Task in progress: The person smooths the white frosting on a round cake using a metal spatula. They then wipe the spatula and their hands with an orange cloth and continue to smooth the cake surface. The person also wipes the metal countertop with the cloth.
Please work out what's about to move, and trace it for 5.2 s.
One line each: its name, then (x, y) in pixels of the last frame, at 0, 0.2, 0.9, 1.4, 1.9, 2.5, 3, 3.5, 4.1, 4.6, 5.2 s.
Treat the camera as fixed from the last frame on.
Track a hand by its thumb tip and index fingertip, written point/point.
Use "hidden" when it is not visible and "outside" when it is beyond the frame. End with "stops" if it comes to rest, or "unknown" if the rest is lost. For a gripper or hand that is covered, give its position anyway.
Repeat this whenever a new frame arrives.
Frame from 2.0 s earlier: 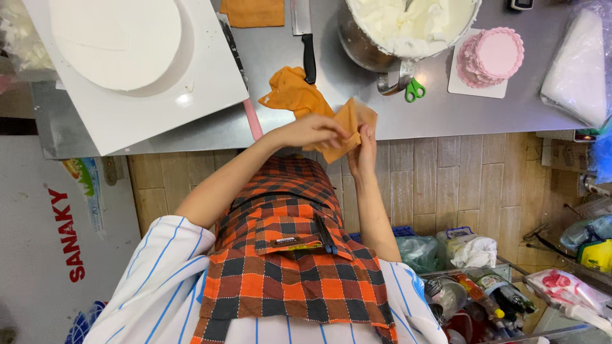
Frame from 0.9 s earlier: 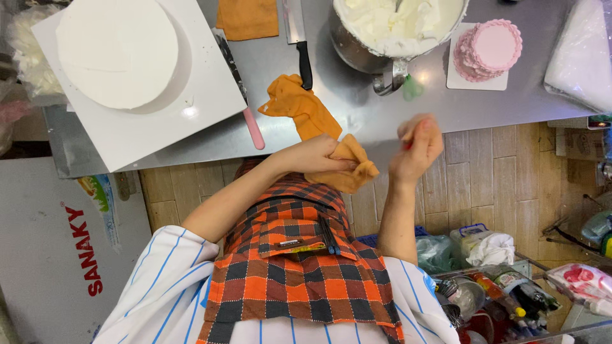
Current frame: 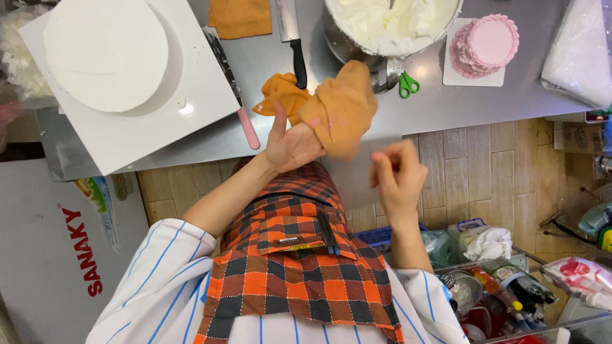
pale orange cloth: (341, 110) (346, 119) (357, 126) (344, 144) (329, 171) (332, 137) (318, 127) (266, 40) (348, 86) (326, 44) outside
clear plastic scraper sheet: (359, 177) hidden hidden hidden (384, 156) (360, 161) (342, 165) (347, 166) hidden hidden hidden
left hand: (272, 103)/(344, 108) (294, 125)/(346, 113) (341, 162)/(339, 142) (343, 171)/(339, 107) (337, 169)/(340, 160) (347, 165)/(338, 129) (340, 149)/(293, 86) (296, 51)/(238, 9) (357, 89)/(334, 40) (337, 42)/(330, 8) outside
right hand: (365, 151)/(370, 155) (352, 134)/(375, 137) (411, 113)/(412, 102) (389, 129)/(386, 125) (454, 115)/(448, 110) (368, 122)/(360, 106) (362, 118)/(365, 122) (365, 146)/(364, 155) (382, 105)/(384, 111) (414, 110)/(413, 115) (410, 119)/(409, 123)

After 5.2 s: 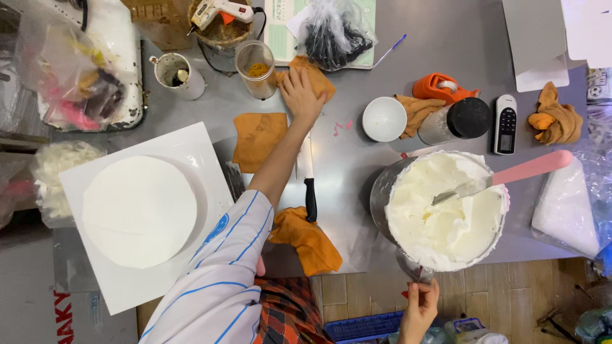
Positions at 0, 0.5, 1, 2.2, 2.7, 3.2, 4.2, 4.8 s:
pale orange cloth: (311, 79) (303, 78) (330, 86) (349, 237) (353, 240) (338, 214) (334, 100) (346, 136)
clear plastic scraper sheet: hidden hidden hidden (384, 293) (406, 330) (381, 310) (377, 300) (376, 299)
left hand: (327, 92)/(302, 67) (323, 82)/(297, 65) (344, 106)/(348, 86) (352, 265)/(366, 248) (347, 251)/(357, 239) (338, 232)/(354, 222) (331, 98)/(334, 83) (338, 148)/(348, 135)
right hand: (415, 285)/(413, 285) (412, 278)/(410, 281) (410, 279)/(409, 281) (409, 292)/(405, 293) (440, 336)/(435, 333) (410, 313)/(405, 310) (398, 319)/(392, 314) (398, 314)/(390, 310)

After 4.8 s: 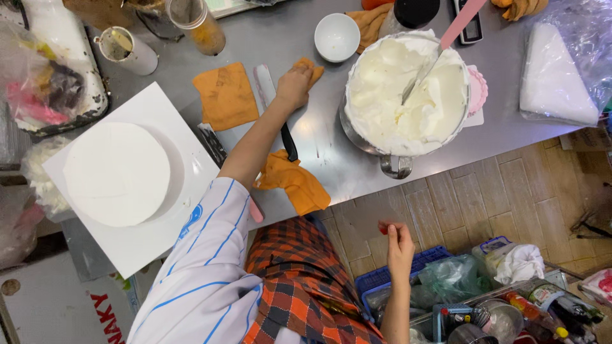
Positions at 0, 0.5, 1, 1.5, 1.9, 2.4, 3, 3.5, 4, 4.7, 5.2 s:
pale orange cloth: (308, 73) (342, 177) (334, 219) (318, 170) (294, 220) (338, 153) (330, 156) (331, 91) (317, 93) stops
bright orange crumpled cloth: (293, 182) (293, 182) (293, 182) (293, 182) (293, 182) (293, 182) (315, 193) (313, 113) stops
clear plastic scraper sheet: (368, 218) (368, 228) (383, 243) (366, 246) (365, 248) (362, 246) (349, 244) (361, 248) (315, 219) (187, 122) (180, 197)
round white frosted cake on square board: (117, 174) (117, 174) (117, 174) (117, 174) (117, 174) (117, 174) (117, 174) (117, 174) (117, 174) (120, 173) (142, 169)
left hand: (304, 88)/(311, 71) (335, 194)/(343, 181) (322, 227)/(336, 217) (312, 181)/(321, 170) (287, 232)/(294, 218) (337, 160)/(342, 143) (325, 219)/(331, 204) (341, 137)/(330, 113) (279, 241)/(278, 230) (47, 286)/(111, 242) (86, 263)/(140, 230)
right hand: (392, 225)/(384, 224) (394, 232)/(387, 233) (417, 248)/(408, 247) (393, 247)/(385, 247) (391, 247)/(384, 248) (388, 246)/(381, 246) (377, 238)/(371, 239) (391, 251)/(383, 250) (341, 225)/(350, 200) (195, 145)/(197, 141) (184, 196)/(187, 190)

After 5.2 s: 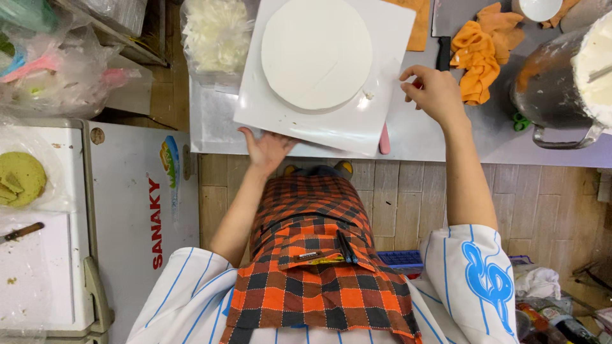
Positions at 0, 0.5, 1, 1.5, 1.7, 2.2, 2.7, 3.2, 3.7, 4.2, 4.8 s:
clear plastic scraper sheet: (392, 86) (377, 105) (372, 107) (363, 102) (362, 106) (379, 114) (370, 106) (367, 118) (502, 84) (544, 83) (457, 85)
round white frosted cake on square board: (317, 53) (313, 63) (316, 52) (304, 46) (299, 51) (320, 61) (316, 44) (313, 59) (334, 48) (327, 36) (323, 59)
left hand: (236, 129)/(277, 118) (240, 121)/(285, 117) (248, 117)/(291, 117) (253, 115)/(294, 113) (207, 115)/(250, 100) (213, 106)/(260, 93) (237, 110)/(278, 106) (217, 115)/(263, 102) (248, 117)/(283, 109) (238, 126)/(269, 103) (238, 122)/(281, 108)
right hand: (403, 86)/(403, 81) (393, 107)/(391, 101) (390, 105)/(389, 99) (377, 99)/(374, 92) (374, 101)/(371, 95) (390, 113)/(388, 107) (382, 104)/(381, 98) (376, 120)/(372, 114) (509, 123)/(516, 99) (533, 103)/(546, 87) (432, 142)/(456, 111)

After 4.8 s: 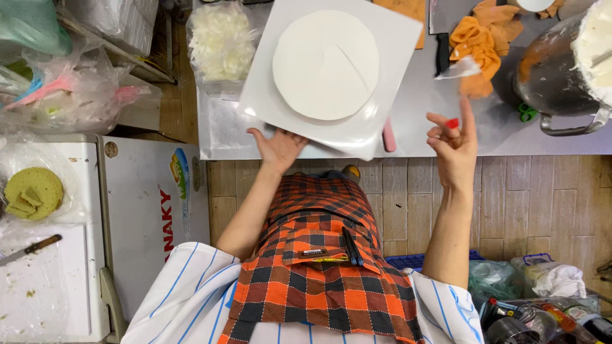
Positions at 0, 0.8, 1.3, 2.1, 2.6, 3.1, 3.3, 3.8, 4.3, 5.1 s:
clear plastic scraper sheet: (457, 81) (408, 81) (390, 87) (367, 124) (359, 111) (338, 121) (351, 123) (418, 79) (315, 79) (315, 70)
round white frosted cake on square board: (325, 65) (337, 62) (331, 46) (331, 67) (332, 50) (306, 59) (320, 64) (339, 61) stops
left hand: (246, 131)/(287, 116) (257, 125)/(305, 123) (233, 119)/(279, 113) (248, 125)/(294, 112) (262, 122)/(305, 114) (277, 116)/(304, 113) (241, 116)/(281, 104) (263, 124)/(298, 118) (244, 163)/(258, 149) (296, 139)/(291, 130)
right hand: (436, 138)/(458, 106) (398, 119)/(411, 98) (369, 127)/(377, 108) (348, 154)/(356, 136) (340, 139)/(347, 127) (327, 147)/(337, 130) (348, 159)/(354, 144) (420, 104)/(420, 95) (321, 66)/(320, 60) (325, 49)/(328, 44)

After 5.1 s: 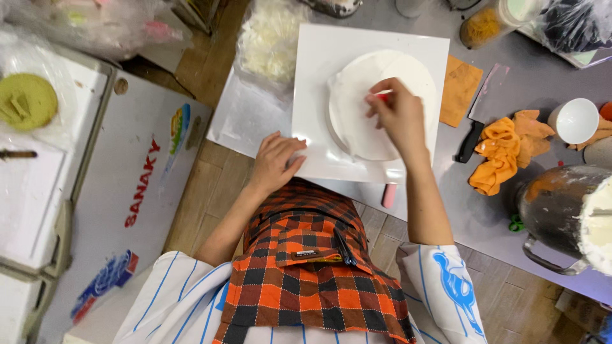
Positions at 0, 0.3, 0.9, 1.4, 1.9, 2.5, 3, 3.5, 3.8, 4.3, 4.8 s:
clear plastic scraper sheet: (354, 107) (375, 103) (343, 95) (345, 89) (385, 95) (373, 90) (334, 82) (317, 83) (366, 93) (322, 85) (317, 93)
round white frosted cake on square board: (382, 105) (383, 102) (371, 98) (367, 89) (360, 84) (356, 83) (354, 85) (351, 87) (349, 88) (352, 95) (351, 103)
left hand: (305, 156)/(305, 146) (298, 155)/(301, 142) (289, 159)/(296, 153) (283, 149)/(289, 141) (274, 144)/(280, 134) (280, 159)/(286, 152) (284, 165)/(291, 158) (278, 137)/(280, 130) (280, 146)/(284, 143) (281, 141)/(283, 139) (290, 159)/(292, 155)
right hand: (372, 94)/(377, 91) (386, 95)/(392, 93) (358, 80)/(364, 80) (362, 83)/(367, 81) (406, 83)/(411, 81) (385, 77)/(393, 73) (348, 70)/(355, 66) (332, 74)/(338, 70) (380, 82)/(389, 78) (333, 79)/(341, 76) (334, 85)/(340, 83)

